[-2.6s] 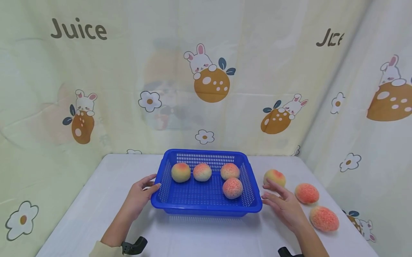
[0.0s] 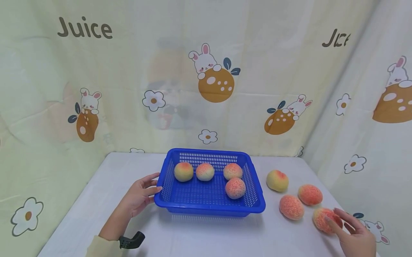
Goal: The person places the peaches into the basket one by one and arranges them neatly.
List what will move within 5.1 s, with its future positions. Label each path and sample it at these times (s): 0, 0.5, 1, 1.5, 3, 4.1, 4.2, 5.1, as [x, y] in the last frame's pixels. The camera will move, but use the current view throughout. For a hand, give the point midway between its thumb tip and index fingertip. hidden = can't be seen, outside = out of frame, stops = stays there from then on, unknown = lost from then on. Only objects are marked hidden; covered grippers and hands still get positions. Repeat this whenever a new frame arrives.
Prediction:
pink-red peach: [327, 221] [327, 221] [328, 221] [327, 221] [324, 214] [301, 206] [299, 205] [275, 195]
right hand: [334, 208] [333, 211] [331, 213] [330, 214] [327, 205] [305, 195] [303, 195] [280, 186]

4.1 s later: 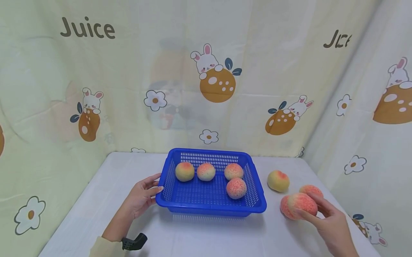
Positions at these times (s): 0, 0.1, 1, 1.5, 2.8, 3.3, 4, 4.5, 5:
pink-red peach: [303, 206] [300, 205] [277, 194] [262, 189] [233, 185] [224, 183] [216, 182] [211, 184] [210, 184]
right hand: [306, 195] [304, 195] [281, 185] [267, 181] [239, 176] [229, 175] [219, 175] [215, 177] [213, 178]

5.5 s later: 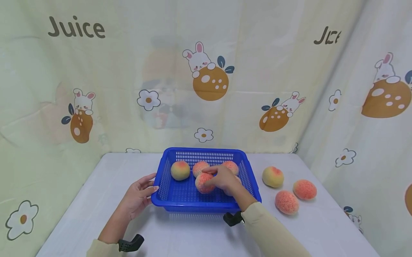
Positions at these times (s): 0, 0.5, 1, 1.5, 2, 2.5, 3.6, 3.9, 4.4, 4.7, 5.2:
right hand: [210, 177] [209, 179] [209, 179] [207, 178] [207, 177] [207, 178] [210, 174] [216, 172] [230, 172] [241, 173] [264, 175]

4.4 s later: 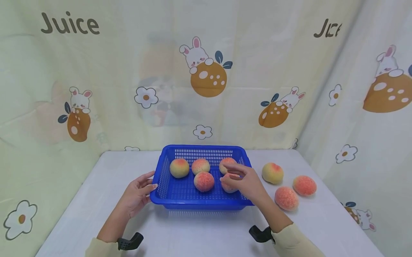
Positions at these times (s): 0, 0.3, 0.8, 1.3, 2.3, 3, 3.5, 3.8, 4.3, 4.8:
right hand: [229, 170] [241, 170] [263, 172] [282, 179] [291, 188] [290, 189] [290, 189] [290, 189] [290, 190] [288, 187]

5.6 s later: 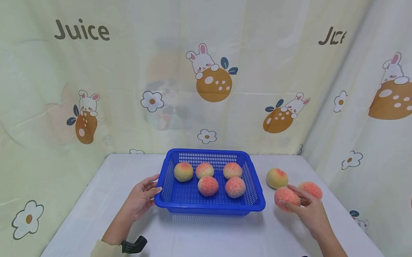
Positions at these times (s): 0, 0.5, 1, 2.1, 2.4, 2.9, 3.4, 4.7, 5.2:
pink-red peach: [287, 199] [285, 197] [279, 192] [253, 181] [246, 180] [231, 177] [216, 178] [192, 180] [187, 179]
right hand: [289, 190] [286, 188] [280, 184] [254, 174] [247, 173] [233, 171] [220, 171] [197, 175] [192, 174]

